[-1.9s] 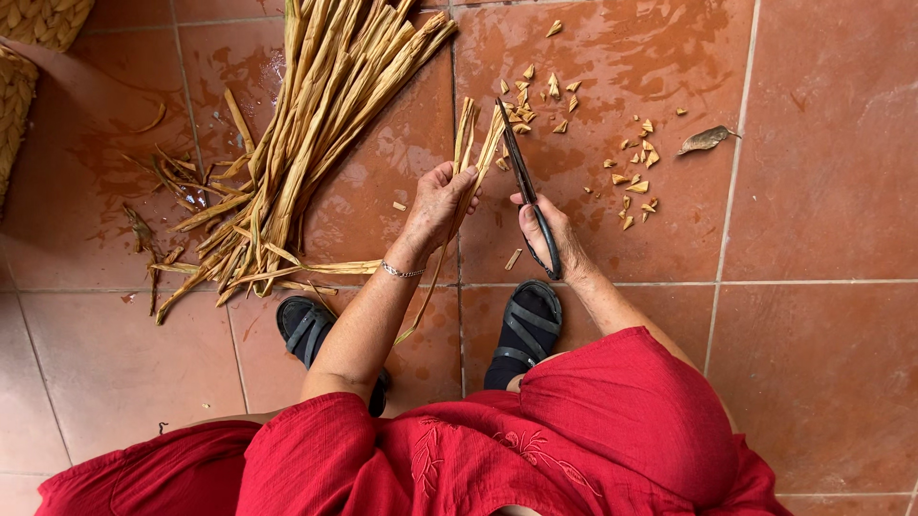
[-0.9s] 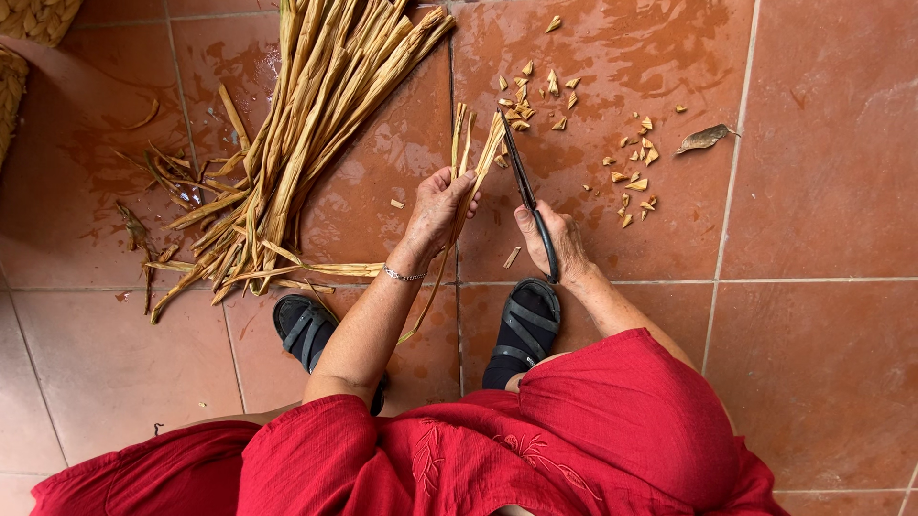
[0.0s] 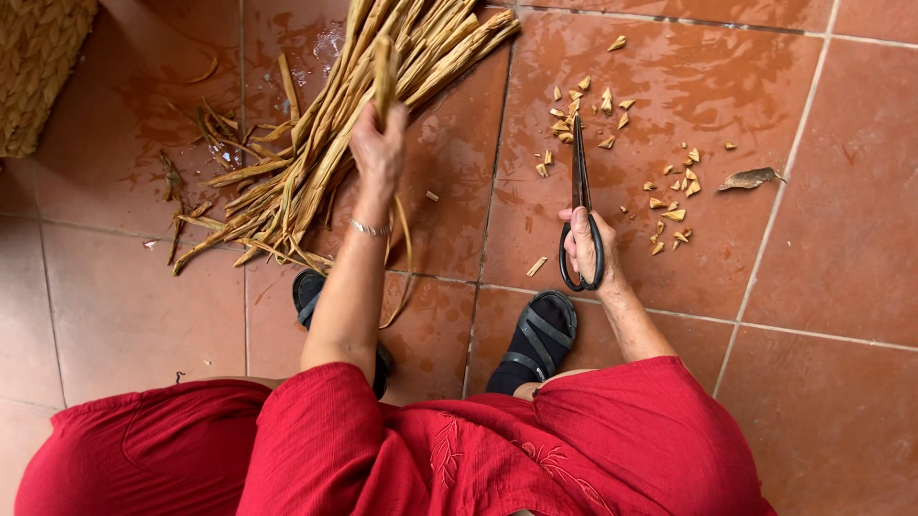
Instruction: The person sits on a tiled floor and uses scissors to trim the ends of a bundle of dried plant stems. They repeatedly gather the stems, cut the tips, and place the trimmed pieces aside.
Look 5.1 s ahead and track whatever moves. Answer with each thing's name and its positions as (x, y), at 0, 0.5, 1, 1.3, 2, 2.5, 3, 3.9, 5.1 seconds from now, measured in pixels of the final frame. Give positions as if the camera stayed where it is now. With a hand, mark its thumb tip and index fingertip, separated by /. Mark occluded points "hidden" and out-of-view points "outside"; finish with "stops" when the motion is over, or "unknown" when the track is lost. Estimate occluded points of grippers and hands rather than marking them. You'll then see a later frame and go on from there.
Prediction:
black metal scissors: (581, 201) (566, 205) (552, 209) (549, 210) (554, 216) (555, 215) (559, 211) (555, 209) (568, 207)
bundle of long dried stems: (390, 179) (406, 168) (482, 225) (483, 228) (490, 234) (420, 174) (445, 172) (486, 232) (431, 153)
left hand: (403, 105)/(399, 113) (424, 111)/(420, 106) (505, 180)/(502, 174) (512, 183)/(503, 177) (519, 192)/(509, 183) (443, 86)/(436, 90) (479, 103)/(472, 100) (511, 178)/(513, 182) (460, 79)/(451, 70)
right hand: (579, 211)/(562, 220) (563, 220)/(550, 213) (552, 229)/(542, 211) (544, 229)/(541, 211) (544, 227)/(543, 233) (550, 227)/(538, 229) (555, 226)/(543, 220) (547, 227)/(551, 206) (566, 221)/(549, 220)

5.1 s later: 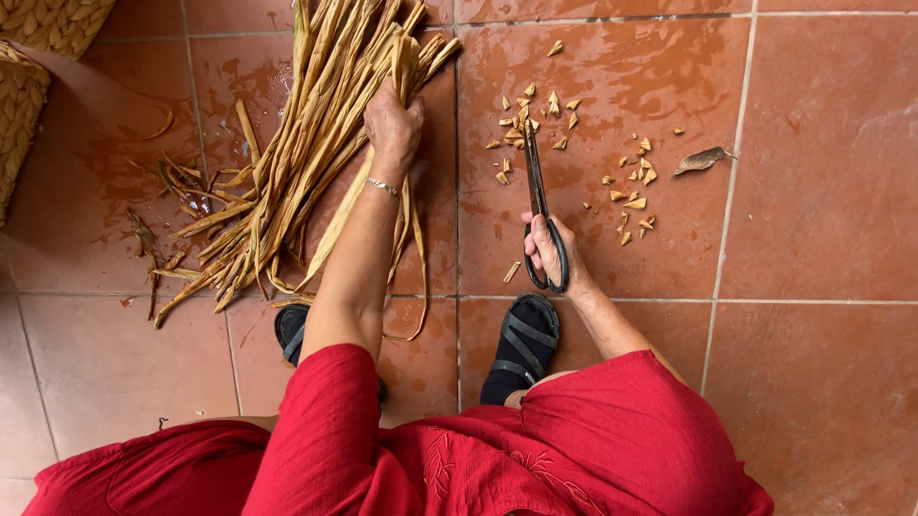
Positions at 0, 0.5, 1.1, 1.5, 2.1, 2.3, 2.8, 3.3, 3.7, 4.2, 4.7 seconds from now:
bundle of long dried stems: (400, 172) (435, 203) (467, 239) (466, 239) (397, 198) (371, 173) (387, 179) (391, 186) (451, 242) (473, 233) (410, 194)
left hand: (418, 97)/(408, 89) (460, 136)/(453, 138) (488, 190)/(489, 192) (487, 191)/(488, 195) (406, 133)/(398, 125) (375, 91)/(363, 95) (390, 96)/(381, 91) (409, 109)/(407, 108) (478, 196)/(476, 196) (493, 174)/(499, 176) (414, 129)/(411, 123)
right hand: (539, 220)/(524, 221) (540, 216)/(524, 212) (533, 218)/(524, 205) (529, 221)/(527, 212) (543, 213)/(533, 212) (539, 215)/(529, 216) (539, 217)/(526, 213) (542, 220)/(529, 210) (547, 212)/(534, 195) (526, 222)/(528, 216) (544, 215)/(533, 205)

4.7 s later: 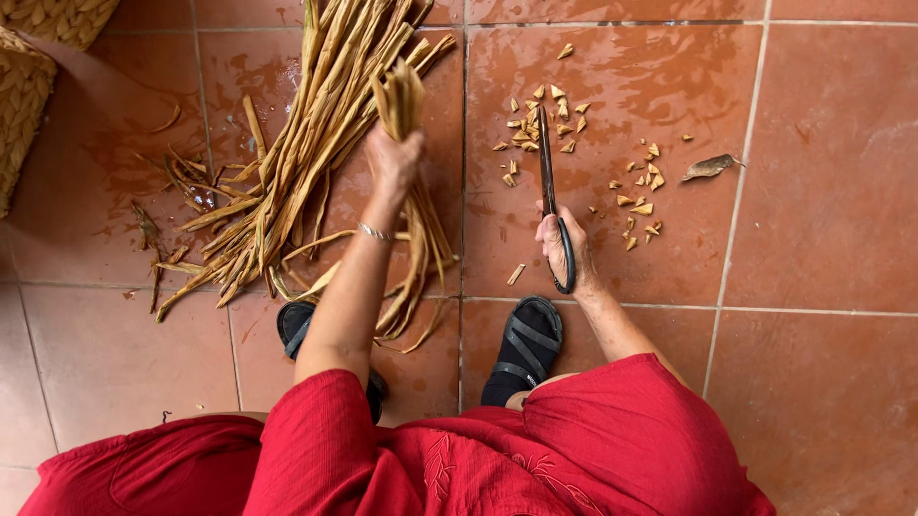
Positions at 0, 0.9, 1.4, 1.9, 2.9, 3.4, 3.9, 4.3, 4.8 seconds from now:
black metal scissors: (551, 202) (535, 207) (536, 208) (534, 213) (549, 206) (546, 212) (527, 206) stops
bundle of long dried stems: (415, 193) (469, 230) (487, 240) (489, 246) (440, 197) (409, 168) (468, 247) (472, 251) (476, 254)
left hand: (420, 129)/(418, 122) (487, 175)/(485, 170) (503, 193)/(501, 181) (506, 195)/(502, 184) (441, 145)/(437, 134) (407, 91)/(402, 86) (482, 191)/(481, 190) (482, 197)/(482, 196) (484, 207)/(481, 207)
right hand: (549, 217)/(538, 208) (531, 224)/(529, 202) (529, 224)/(534, 203) (524, 228)/(529, 221) (541, 219)/(533, 217) (539, 226)/(531, 222) (526, 220)/(520, 206) (524, 221)/(518, 206) (521, 221)/(515, 220)

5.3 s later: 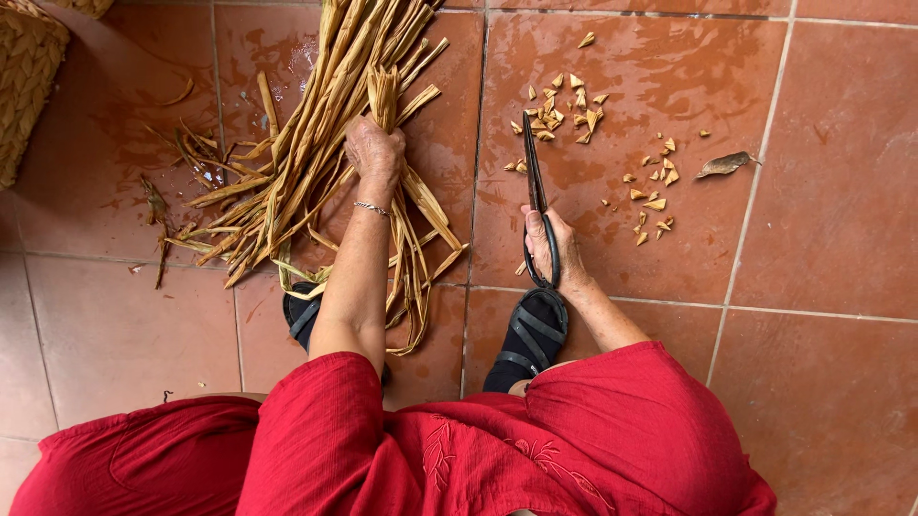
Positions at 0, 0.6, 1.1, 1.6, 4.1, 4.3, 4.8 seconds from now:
bundle of long dried stems: (402, 193) (470, 226) (473, 229) (446, 208) outside outside outside
left hand: (397, 129)/(389, 121) (482, 174)/(476, 163) (488, 179)/(488, 177) (467, 163)/(467, 161) (450, 227)/(453, 215) (452, 233)/(456, 222) (463, 227)/(466, 216)
right hand: (532, 215)/(524, 213) (534, 215)/(524, 203) (530, 211)/(533, 207) (539, 236)/(548, 198) outside outside outside

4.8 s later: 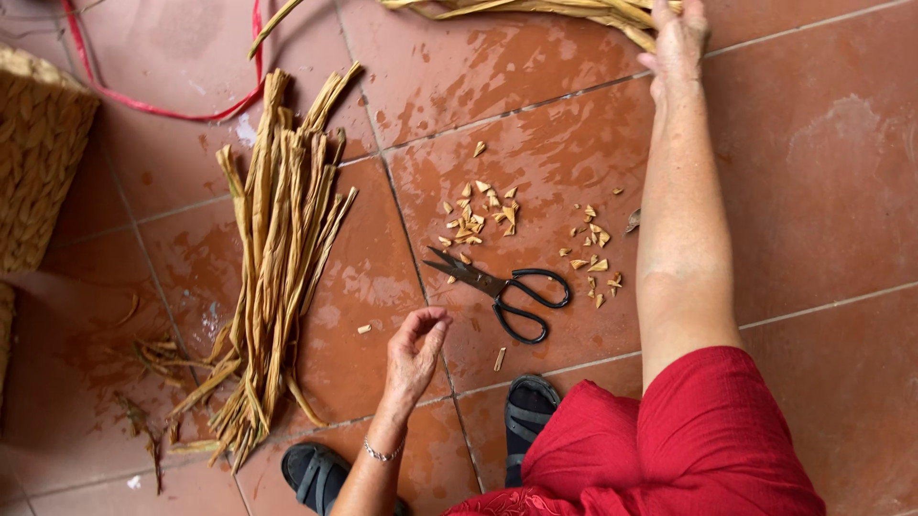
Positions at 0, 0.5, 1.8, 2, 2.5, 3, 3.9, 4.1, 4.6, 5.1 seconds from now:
black metal scissors: (498, 290) (498, 290) (513, 303) (521, 318) (524, 332) (504, 347) (522, 354) (528, 355) (535, 335) (517, 344)
bundle of long dried stems: (552, 7) (641, 10) hidden hidden hidden hidden hidden hidden hidden hidden
large pile of dried stems: (273, 265) (273, 265) (316, 339) (338, 351) stops
small bunch of dried stems: hidden hidden (416, 290) (409, 299) (425, 345) (419, 354) (434, 350) (435, 350) (417, 290) (423, 337)
left hand: (439, 325)/(439, 311) (322, 282)/(230, 263) (393, 284)/(368, 263) (447, 290)/(434, 272) (461, 273)/(472, 270) (463, 276)/(458, 263) (488, 277)/(490, 281) (485, 276)/(487, 279) (461, 222)/(460, 205) (482, 262)/(484, 263)
right hand: outside (560, 229)/(556, 215) (539, 303)/(537, 268) (544, 315)/(538, 295) (540, 319)/(526, 313) (509, 345)/(512, 304) (516, 353)/(530, 323) (522, 349)/(526, 330) (537, 330)/(525, 319) (516, 341)/(515, 307)

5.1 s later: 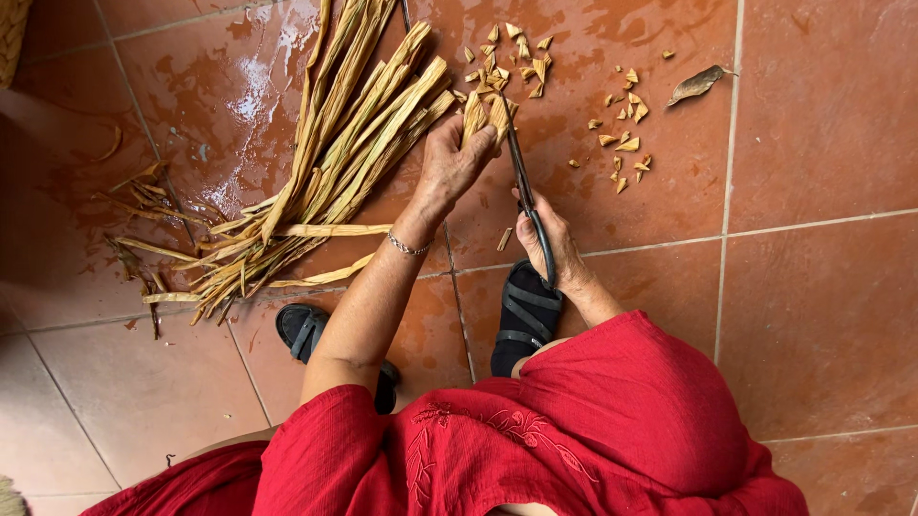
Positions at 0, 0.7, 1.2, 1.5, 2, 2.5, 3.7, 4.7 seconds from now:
black metal scissors: (525, 196) (536, 193) (537, 186) (525, 190) (518, 196) (511, 201) (503, 204) (540, 185)
small bunch of dried stems: (419, 208) (424, 215) (394, 175) (413, 194) (439, 219) (436, 226) (433, 219) (412, 212)
left hand: (492, 126)/(494, 131) (487, 136)/(489, 130) (440, 87)/(427, 74) (446, 97)/(439, 104) (476, 131)/(477, 136) (472, 148)/(473, 150) (462, 135)/(451, 122) (421, 124)/(403, 106)
right hand: (520, 219)/(522, 186) (527, 209)/(526, 200) (528, 206)/(526, 187) (515, 215)/(518, 188) (507, 218)/(514, 196) (506, 222)/(503, 203) (502, 228)/(503, 199) (536, 204)/(523, 187)

